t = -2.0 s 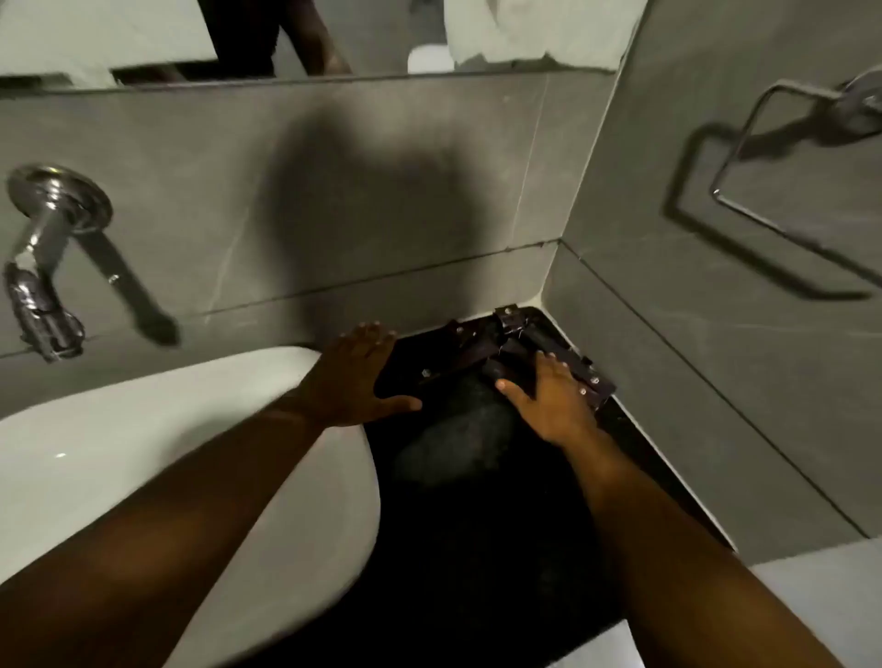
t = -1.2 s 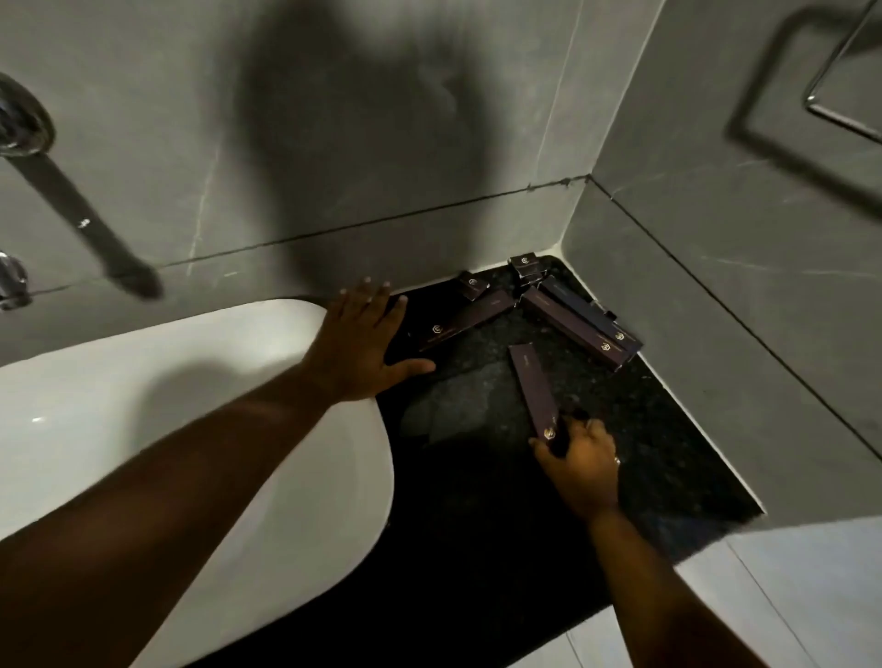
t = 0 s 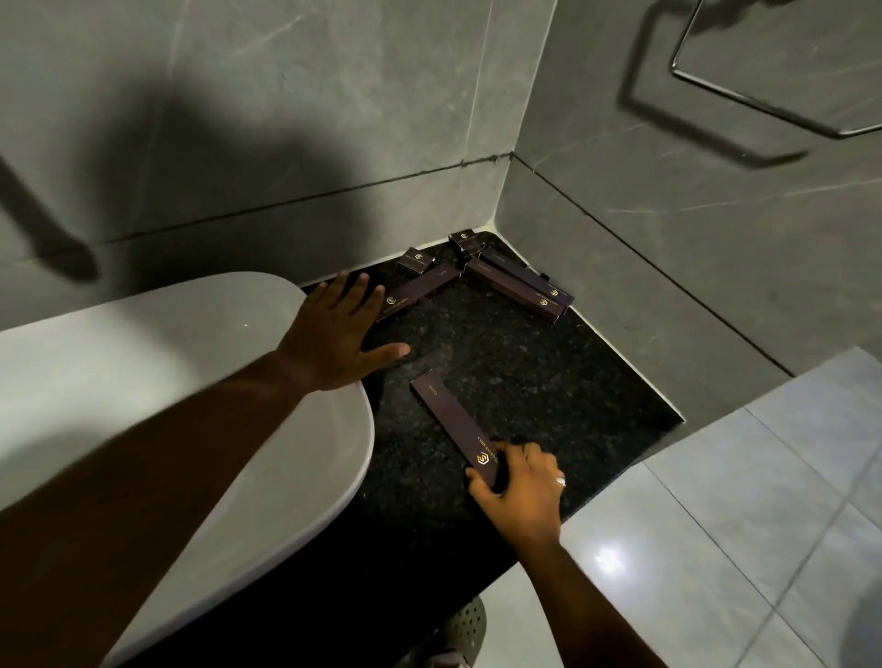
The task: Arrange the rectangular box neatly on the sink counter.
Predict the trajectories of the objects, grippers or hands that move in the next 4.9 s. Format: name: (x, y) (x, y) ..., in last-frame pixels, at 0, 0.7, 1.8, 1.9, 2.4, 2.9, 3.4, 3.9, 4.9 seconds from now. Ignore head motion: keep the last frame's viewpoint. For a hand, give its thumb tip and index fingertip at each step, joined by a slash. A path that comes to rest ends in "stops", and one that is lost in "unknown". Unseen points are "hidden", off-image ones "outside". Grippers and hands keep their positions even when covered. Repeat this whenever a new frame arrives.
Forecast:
long maroon rectangular box: (418, 288) (426, 283) (491, 383) (491, 383) (491, 395) (490, 395) (492, 396) (496, 394) (503, 401)
left hand: (404, 343)/(379, 284) (383, 332)/(367, 280) (380, 328)/(370, 281) (381, 329)/(371, 282) (381, 327)/(371, 282) (380, 330)/(370, 289) (380, 330)/(371, 290) (380, 332)/(372, 294) (374, 326)/(376, 288)
right hand: (471, 469)/(498, 444) (374, 291)/(434, 300) (513, 429)/(533, 406) (512, 429)/(531, 405) (515, 440)/(532, 414) (515, 440)/(532, 414) (514, 443)/(530, 418) (517, 441)/(532, 421) (530, 317)/(548, 304)

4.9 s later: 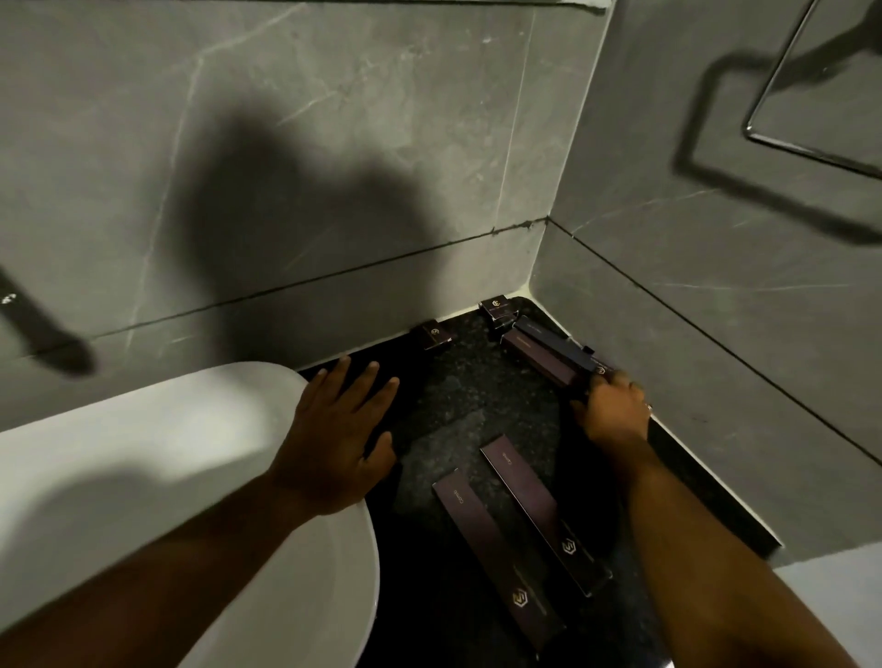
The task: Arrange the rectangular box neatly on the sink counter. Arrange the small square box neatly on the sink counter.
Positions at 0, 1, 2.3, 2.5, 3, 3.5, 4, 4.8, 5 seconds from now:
narrow maroon rectangular box: (543, 358) (589, 469) (596, 475) stops
long dark navy rectangular box: (562, 347) (562, 347) (602, 409) (638, 438) stops
small square maroon box: (433, 335) (433, 335) (433, 335) (433, 335) (433, 335) (433, 335) (433, 335) (413, 393) (417, 429)
left hand: (387, 432)/(392, 381) (388, 435)/(391, 388) (385, 432)/(395, 377) (385, 431)/(392, 377) (388, 433)/(394, 380) (386, 433)/(392, 382) (393, 438)/(384, 380) (376, 412)/(365, 353) (375, 410)/(364, 351)
right hand: (573, 403)/(595, 386) (613, 527)/(635, 511) (631, 465)/(646, 454) (662, 500)/(685, 485) (666, 493)/(686, 477) (663, 493)/(686, 475) (547, 372)/(568, 370) (422, 416)/(415, 379) (435, 452)/(417, 410)

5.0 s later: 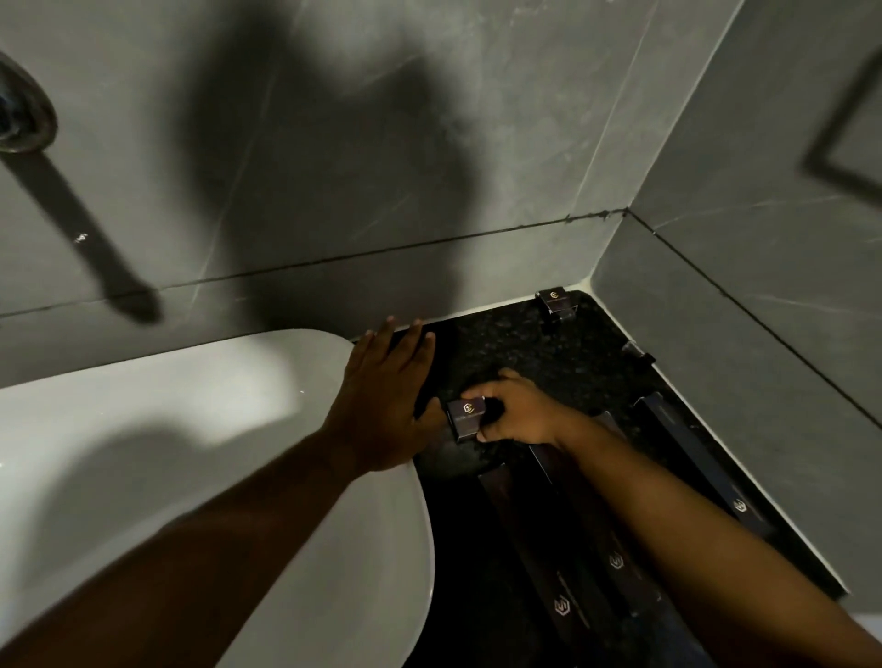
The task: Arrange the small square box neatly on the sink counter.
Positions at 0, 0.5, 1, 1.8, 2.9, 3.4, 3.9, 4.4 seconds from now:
small square maroon box: (555, 302) (555, 302) (558, 298) (524, 379) (525, 405) stops
tiny dark-capped bottle: hidden hidden hidden (569, 324) hidden (582, 380) (581, 381) (567, 387)
right hand: (484, 444)/(467, 397) (483, 433)/(480, 378) (540, 307)/(564, 311) (516, 393)/(542, 385) (564, 342)/(556, 313) (584, 386)/(591, 366) (570, 397)/(582, 368) (629, 351)/(629, 349)

